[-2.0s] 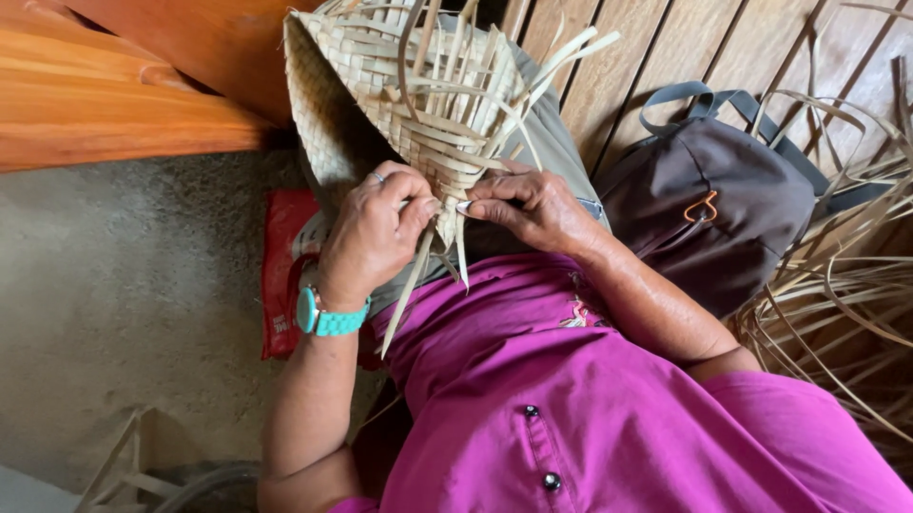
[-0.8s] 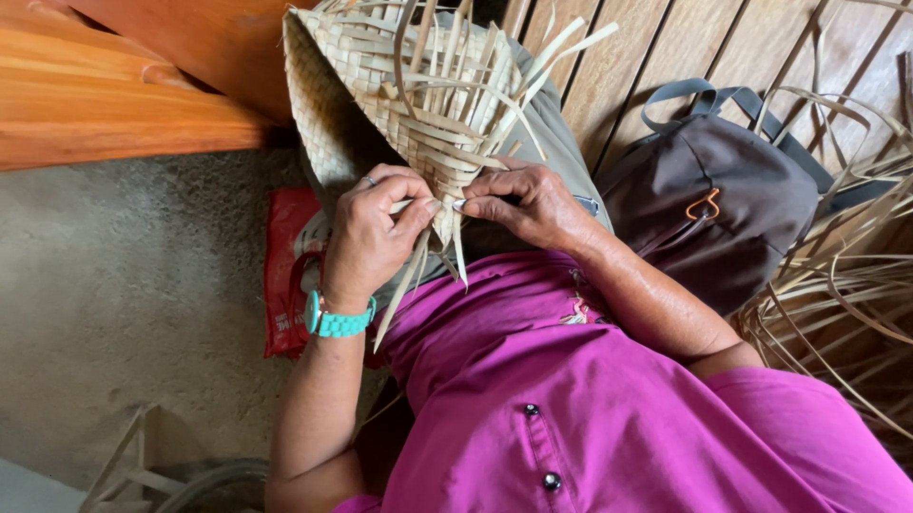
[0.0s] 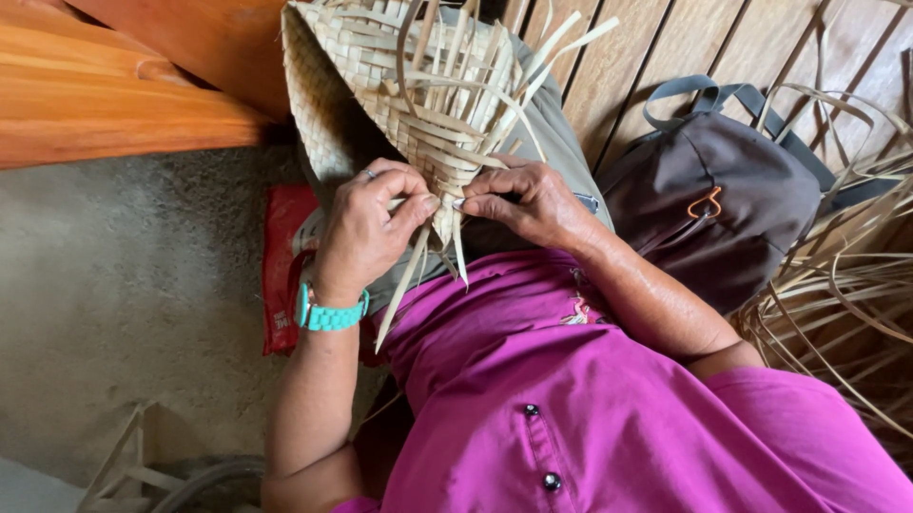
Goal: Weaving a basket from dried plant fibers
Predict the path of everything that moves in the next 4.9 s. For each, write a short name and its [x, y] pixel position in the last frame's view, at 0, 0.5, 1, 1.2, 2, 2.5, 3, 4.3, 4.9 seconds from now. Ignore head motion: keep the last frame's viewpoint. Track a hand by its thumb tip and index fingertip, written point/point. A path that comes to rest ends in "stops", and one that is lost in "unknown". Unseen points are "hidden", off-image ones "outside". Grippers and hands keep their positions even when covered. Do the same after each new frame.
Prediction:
partly woven straw basket: [395, 100] [401, 102] [411, 105] [410, 111] [417, 106] [400, 91] [386, 97] [376, 89] [388, 100]
small knife: [461, 202] [519, 210] [525, 214] [525, 206] [511, 209] [508, 197] [496, 241] [444, 170] [458, 188]
dried fiber strip offcut: hidden hidden hidden hidden hidden hidden hidden [376, 296] [512, 181]
left hand: [429, 198]/[422, 207] [445, 199]/[439, 197] [490, 199]/[467, 184] [489, 203]/[467, 176] [475, 227]/[421, 168] [447, 213]/[401, 172] [419, 208]/[423, 205] [387, 236]/[394, 222] [425, 231]/[427, 241]
right hand: [466, 208]/[461, 202] [488, 241]/[491, 196] [492, 217]/[493, 204] [492, 215]/[496, 208] [494, 214]/[490, 206] [475, 208]/[476, 202] [468, 245]/[482, 227] [448, 193]/[435, 146] [470, 209]/[457, 183]

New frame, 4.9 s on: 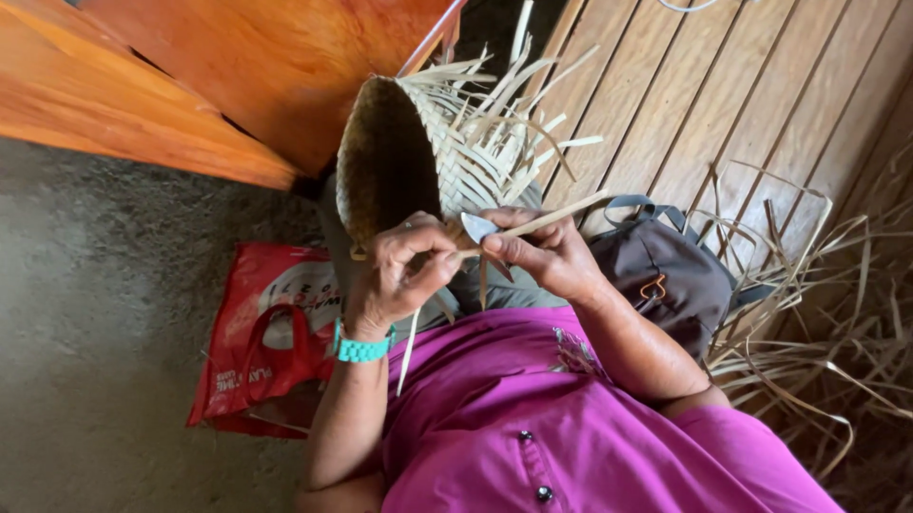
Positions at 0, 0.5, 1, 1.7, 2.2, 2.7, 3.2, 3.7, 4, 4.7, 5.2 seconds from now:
partly woven straw basket: [428, 160] [421, 164] [421, 161] [408, 172] [395, 187] [395, 187] [416, 153] [429, 159] [425, 158] stops
small knife: [482, 229] [495, 267] [515, 323] [453, 269] [519, 228] [518, 218] [477, 253] [476, 248] [472, 246] stops
dried fiber strip offcut: [531, 225] [493, 277] [459, 258] [421, 284] [78, 429] hidden hidden hidden hidden hidden hidden
left hand: [460, 255]/[455, 267] [448, 267]/[431, 277] [432, 242]/[426, 253] [446, 280]/[438, 270] [136, 463]/[136, 454] [198, 484]/[192, 498] [377, 245]/[362, 199] [434, 238]/[435, 242] [435, 237]/[438, 240] [434, 240]/[430, 239] [427, 239]/[428, 235]
right hand: [492, 246]/[481, 226] [504, 283]/[494, 270] [513, 334]/[512, 328] [450, 285]/[460, 260] [501, 251]/[512, 219] [514, 247]/[517, 217] [474, 271]/[473, 235] [468, 263]/[475, 235] [467, 262]/[470, 232] stops

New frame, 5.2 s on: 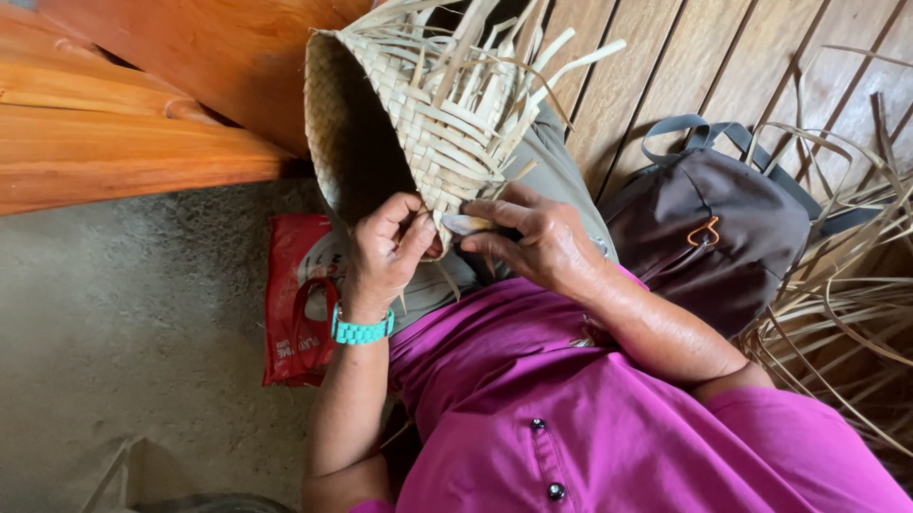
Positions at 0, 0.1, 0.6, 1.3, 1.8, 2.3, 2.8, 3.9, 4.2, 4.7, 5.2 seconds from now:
left hand: [431, 220]/[433, 215] [432, 219]/[434, 216] [434, 217]/[436, 214] [433, 212]/[439, 214] [434, 209]/[441, 217] [395, 231]/[416, 208] [413, 262]/[415, 255] [389, 228]/[376, 232] [395, 223]/[384, 226] [433, 214]/[415, 213] [428, 205]/[421, 183]

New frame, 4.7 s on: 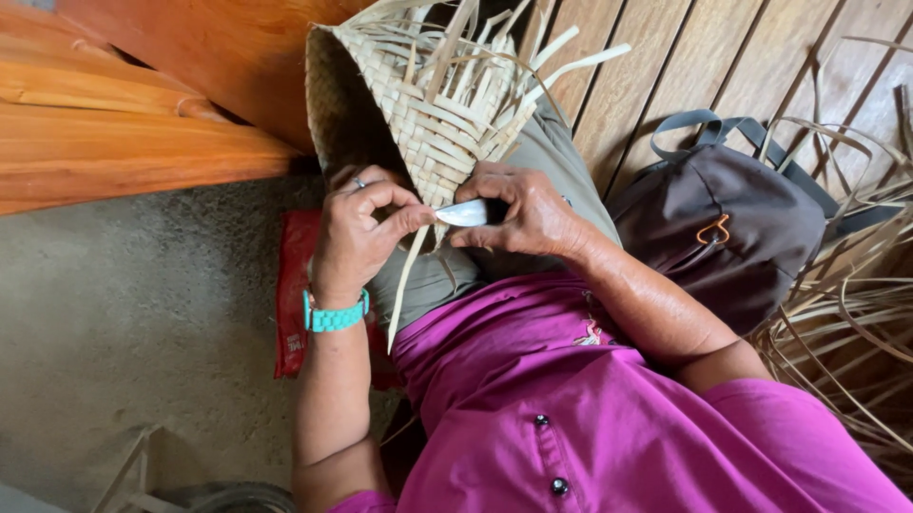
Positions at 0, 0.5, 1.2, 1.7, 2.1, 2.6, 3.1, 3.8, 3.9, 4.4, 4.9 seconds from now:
small knife: [474, 212] [469, 215] [484, 202] [523, 244] [538, 219] [479, 206] [485, 241] [495, 194] [493, 194] [493, 198] [483, 207]
left hand: [434, 209]/[416, 208] [429, 200]/[422, 178] [422, 210]/[365, 177] [424, 204]/[389, 185] [446, 211]/[430, 204] [443, 207]/[432, 200] [437, 203]/[434, 205] [413, 238]/[427, 233] [419, 245]/[426, 237] [432, 199]/[422, 190] [426, 200]/[429, 200]
right hand: [456, 244]/[456, 206] [456, 228]/[457, 195] [470, 224]/[481, 221] [509, 252]/[523, 251] [507, 227]/[511, 209] [469, 226]/[476, 204] [481, 253]/[487, 231] [474, 216]/[490, 222] [474, 216]/[489, 223] [471, 222]/[479, 198] [471, 219]/[474, 198]

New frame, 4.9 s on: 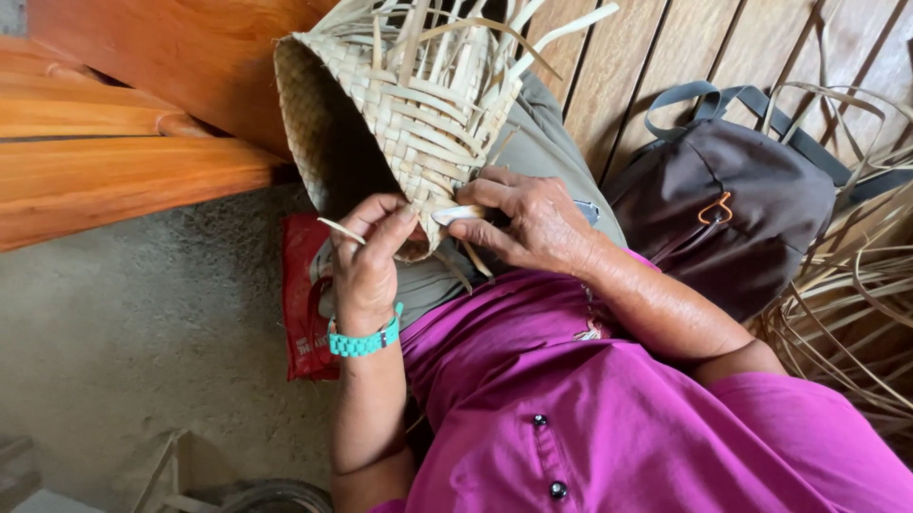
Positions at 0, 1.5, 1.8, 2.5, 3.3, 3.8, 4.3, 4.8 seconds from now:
partly woven straw basket: [392, 125] [391, 129] [389, 132] [389, 136] [390, 124] [385, 133] [374, 133] [373, 131]
left hand: [410, 209]/[414, 209] [414, 212]/[424, 225] [414, 213]/[425, 227] [433, 263]/[417, 248] [414, 224]/[423, 222] [419, 220]/[429, 218] [418, 221]/[430, 223] [426, 228]/[427, 224]

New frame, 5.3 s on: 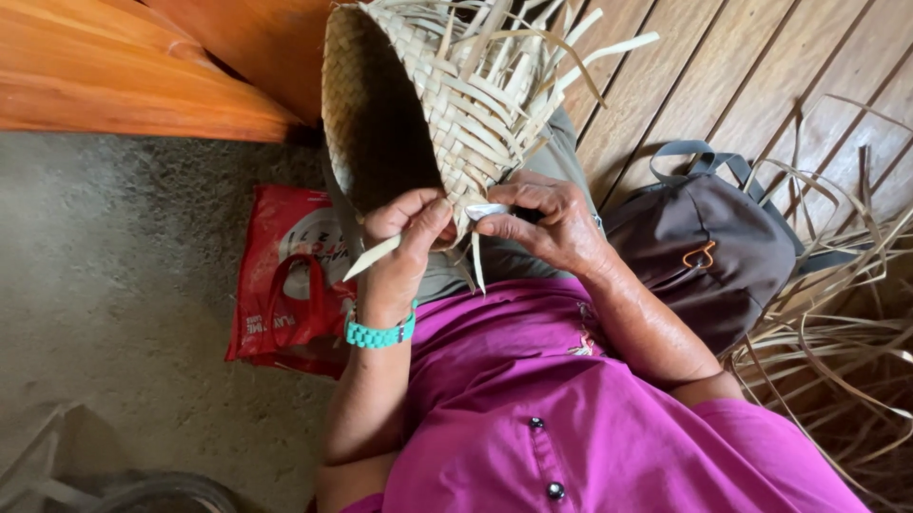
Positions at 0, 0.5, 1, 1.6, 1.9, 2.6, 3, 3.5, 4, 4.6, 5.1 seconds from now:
partly woven straw basket: [431, 105] [432, 104] [426, 102] [426, 106] [432, 102] [439, 103] [438, 104] [436, 103] [438, 104] [440, 103] [441, 88]
left hand: [449, 201]/[455, 205] [445, 205]/[453, 204] [448, 209]/[445, 196] [436, 268]/[439, 261] [434, 217]/[430, 214] [421, 206]/[407, 210] [419, 209]/[406, 213] [422, 207]/[412, 207] [415, 198]/[407, 200] [415, 197]/[411, 199] [457, 206]/[421, 135]
right hand: [480, 228]/[490, 209] [478, 230]/[490, 210] [473, 224]/[488, 207] [472, 227]/[486, 209] [476, 223]/[487, 206] [474, 223]/[486, 204] [473, 221]/[485, 204] [472, 224]/[485, 206] [473, 225]/[476, 205] [472, 224]/[476, 207] [481, 236]/[480, 190]

